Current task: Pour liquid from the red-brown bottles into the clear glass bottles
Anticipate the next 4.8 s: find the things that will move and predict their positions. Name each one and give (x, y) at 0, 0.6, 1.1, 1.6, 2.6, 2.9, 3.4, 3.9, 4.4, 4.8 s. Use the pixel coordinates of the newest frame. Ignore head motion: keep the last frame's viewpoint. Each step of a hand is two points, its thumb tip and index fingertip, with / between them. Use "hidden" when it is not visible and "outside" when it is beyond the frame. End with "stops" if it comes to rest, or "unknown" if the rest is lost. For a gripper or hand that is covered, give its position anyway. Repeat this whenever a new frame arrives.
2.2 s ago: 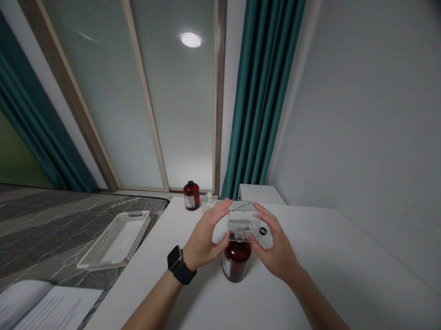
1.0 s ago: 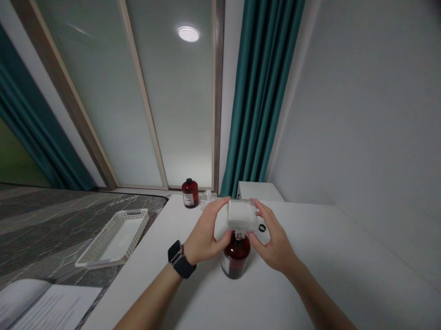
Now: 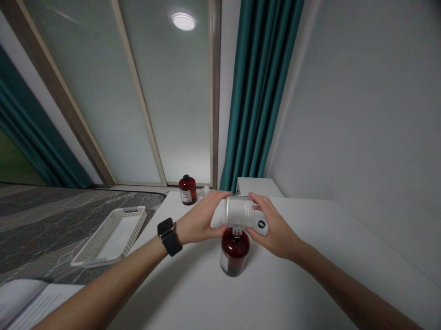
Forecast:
clear square glass bottle: (240, 213) (240, 217) (239, 218) (240, 222) (241, 225) (242, 225) (239, 224) stops
left hand: (227, 225)/(233, 193) (227, 225)/(235, 201) (226, 225)/(234, 205) (226, 225)/(233, 209) (227, 224)/(237, 215) (227, 223)/(239, 214) (226, 225)/(232, 213) (227, 225)/(234, 217) (227, 225)/(234, 217) (226, 225)/(234, 213)
right hand: (248, 226)/(247, 194) (250, 229)/(249, 199) (251, 230)/(249, 205) (252, 232)/(252, 212) (254, 234)/(259, 219) (253, 234)/(260, 219) (253, 232)/(252, 216) (253, 233)/(254, 221) (253, 233)/(255, 221) (251, 233)/(254, 218)

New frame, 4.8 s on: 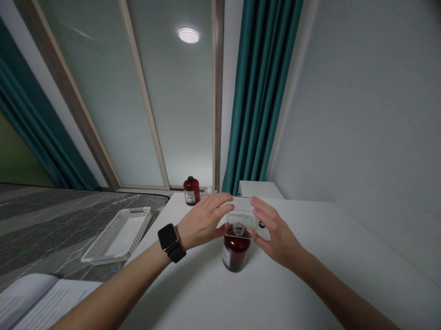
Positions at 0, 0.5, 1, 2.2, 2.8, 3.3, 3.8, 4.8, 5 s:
clear square glass bottle: (240, 219) (239, 212) (240, 209) (220, 222) (217, 226) (217, 227) (234, 239) (243, 250) (242, 251)
red-brown bottle: (236, 250) (236, 250) (236, 250) (237, 248) (243, 224) (240, 211) stops
left hand: (228, 221)/(236, 208) (231, 223)/(235, 192) (231, 219)/(232, 192) (216, 230)/(213, 217) (211, 234)/(211, 221) (211, 235)/(211, 221) (227, 250)/(226, 233) (232, 260)/(241, 229) (232, 260)/(242, 234)
right hand: (252, 228)/(253, 211) (249, 223)/(247, 198) (248, 219)/(249, 197) (237, 261)/(239, 224) (242, 228)/(244, 206) (238, 219)/(243, 196) (272, 217)/(266, 211) (259, 225)/(255, 222) (259, 226)/(255, 222)

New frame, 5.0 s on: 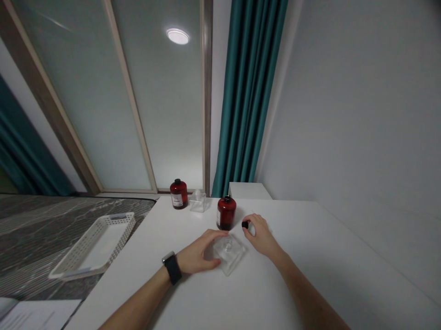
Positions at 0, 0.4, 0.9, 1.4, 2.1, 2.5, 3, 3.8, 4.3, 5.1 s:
small black bottle cap: (245, 225) (242, 223) (223, 237) (222, 237) (222, 238) (222, 238) (222, 238) (222, 239) (223, 238) (229, 226)
left hand: (218, 264)/(229, 236) (223, 265)/(225, 236) (223, 262)/(222, 233) stops
right hand: (245, 228)/(242, 224) (243, 226)/(242, 223) (225, 241)/(223, 239) (227, 242)/(223, 239) (227, 241)/(223, 241) (227, 243)/(227, 243) (227, 242)/(227, 243) (230, 242)/(223, 231) (229, 243)/(224, 225) (230, 229)/(231, 225)

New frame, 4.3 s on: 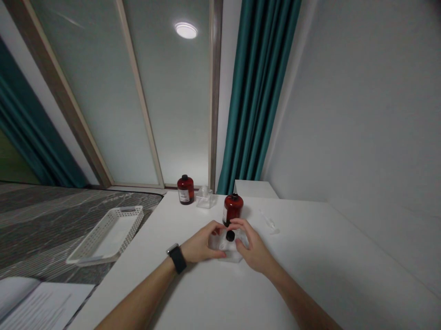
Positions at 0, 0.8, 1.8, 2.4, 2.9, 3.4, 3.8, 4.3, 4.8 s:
small black bottle cap: (230, 236) (237, 224) (235, 192) (233, 193) (233, 192) (234, 193) (234, 193) (234, 197) (237, 196)
left hand: (225, 257)/(227, 231) (226, 259)/(228, 231) (233, 213)/(232, 193) (236, 213)/(232, 195) (236, 213)/(232, 194) (235, 213)/(233, 195) (235, 214)/(232, 196) (235, 214)/(231, 196) (233, 208)/(233, 198)
right hand: (235, 240)/(231, 222) (237, 227)/(238, 222) (235, 195)/(236, 191) (238, 197)/(237, 195) (238, 195)/(234, 196) (237, 198)/(234, 195) (241, 194)/(236, 189) (240, 194)/(236, 188) (240, 197)/(232, 190)

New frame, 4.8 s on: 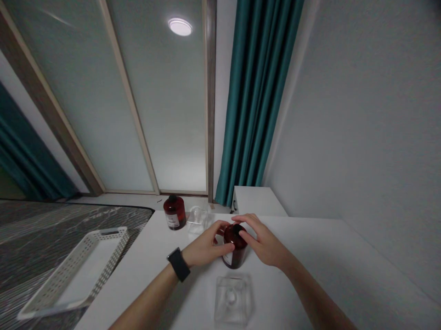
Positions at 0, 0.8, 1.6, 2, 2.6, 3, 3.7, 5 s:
red-brown bottle: (234, 246) (239, 247) (240, 245) (241, 245) (241, 250) (241, 249) (227, 250) (172, 214)
red-brown bottle: (174, 212) (174, 212) (174, 212) (174, 212) (174, 212) (174, 212) (174, 212) (147, 220)
small black bottle cap: (238, 229) (243, 230) (244, 228) (244, 229) (246, 233) (246, 232) (229, 233) (172, 199)
left hand: (234, 246)/(234, 229) (241, 249)/(238, 225) (244, 247)/(241, 227) (244, 246)/(241, 227) (246, 251)/(243, 231) (246, 252)/(243, 230) (227, 253)/(225, 230) (148, 215)/(148, 205)
right hand: (243, 231)/(233, 222) (245, 233)/(236, 226) (247, 231)/(237, 211) (247, 233)/(237, 221) (248, 236)/(242, 233) (249, 236)/(243, 232) (238, 245)/(233, 233) (169, 210)/(173, 200)

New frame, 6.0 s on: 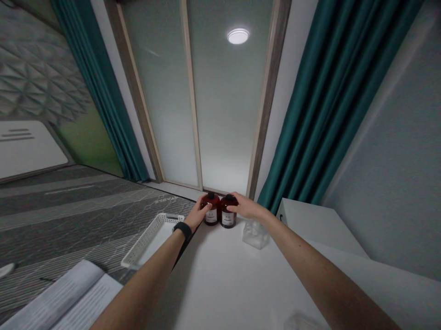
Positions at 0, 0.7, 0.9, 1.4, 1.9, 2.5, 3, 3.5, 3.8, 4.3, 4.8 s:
clear square glass bottle: (255, 234) (255, 234) (255, 234) (255, 234) (255, 234) (255, 234) (247, 239) (233, 254) (245, 255) (283, 260) (291, 266)
left hand: (212, 203)/(210, 195) (212, 203)/(210, 196) (212, 204)/(210, 196) (212, 204)/(209, 196) (203, 201)/(202, 193) (213, 227)/(216, 226) (227, 257)/(229, 240) (230, 263)/(230, 237) (242, 262)/(240, 238) (279, 268)/(275, 238) outside/(311, 318)
right hand: (227, 208)/(225, 200) (227, 208)/(224, 202) (227, 207)/(224, 202) (226, 206)/(224, 201) (229, 198)/(230, 188) (259, 215)/(253, 207) (252, 247)/(249, 233) (250, 255)/(241, 242) (287, 259)/(276, 253) (379, 296)/(365, 289) (378, 320)/(380, 315)

